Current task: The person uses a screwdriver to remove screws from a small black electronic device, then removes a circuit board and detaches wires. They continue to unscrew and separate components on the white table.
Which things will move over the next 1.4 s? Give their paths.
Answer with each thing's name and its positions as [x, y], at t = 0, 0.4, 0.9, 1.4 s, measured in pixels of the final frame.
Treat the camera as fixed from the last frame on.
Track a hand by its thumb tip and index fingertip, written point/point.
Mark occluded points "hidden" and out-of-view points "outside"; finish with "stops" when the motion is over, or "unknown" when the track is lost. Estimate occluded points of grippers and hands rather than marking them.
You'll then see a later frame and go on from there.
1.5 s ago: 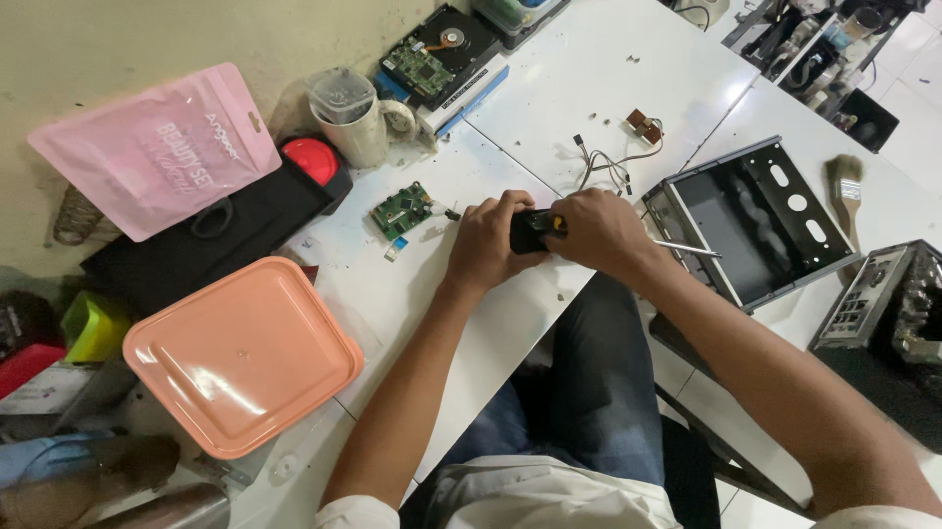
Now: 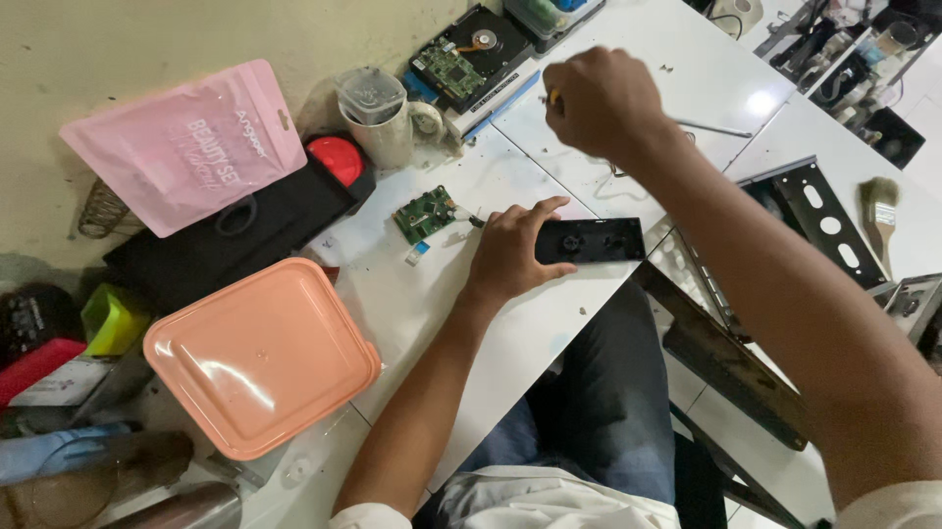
screwdriver with yellow and black handle: [670, 121] [640, 152] hidden hidden
small brown circuit board with wires: [680, 141] [680, 141] [676, 138] [664, 120]
right hand: [564, 96]/[565, 101] [528, 149]/[534, 128] [678, 141]/[690, 139] [681, 118]/[673, 122]

